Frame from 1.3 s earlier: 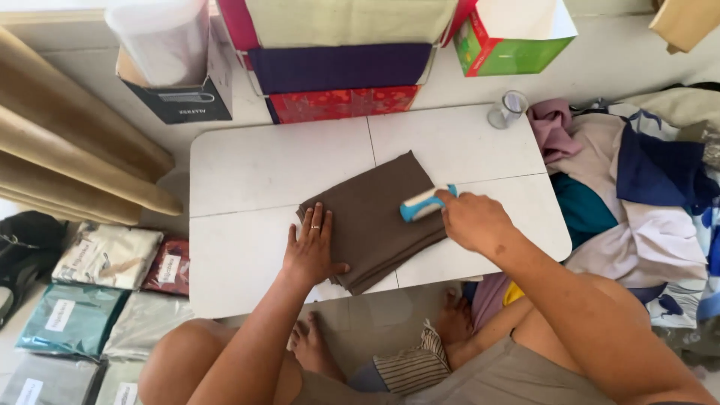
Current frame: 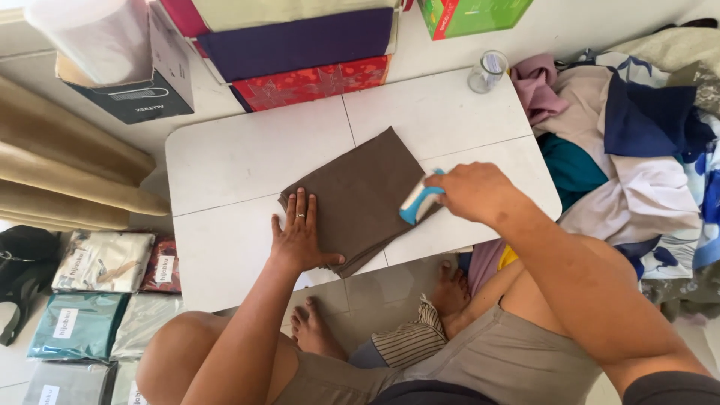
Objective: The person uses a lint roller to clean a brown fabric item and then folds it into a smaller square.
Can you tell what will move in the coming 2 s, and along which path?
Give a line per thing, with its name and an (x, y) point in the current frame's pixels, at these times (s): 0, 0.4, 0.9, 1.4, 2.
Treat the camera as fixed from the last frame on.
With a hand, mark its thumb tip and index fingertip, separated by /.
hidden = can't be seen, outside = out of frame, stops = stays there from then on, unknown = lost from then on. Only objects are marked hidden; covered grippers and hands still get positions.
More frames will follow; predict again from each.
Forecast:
blue and white lint roller: (421, 200) (394, 212) (376, 218) (333, 257) (343, 242)
left hand: (339, 260)/(311, 198) (341, 261)/(310, 198) (339, 262)/(309, 198) (298, 224)/(308, 212) (293, 226)/(306, 218)
right hand: (440, 198)/(431, 185) (432, 198)/(405, 193) (418, 205)/(390, 201) (375, 235)/(349, 234) (378, 219)/(351, 219)

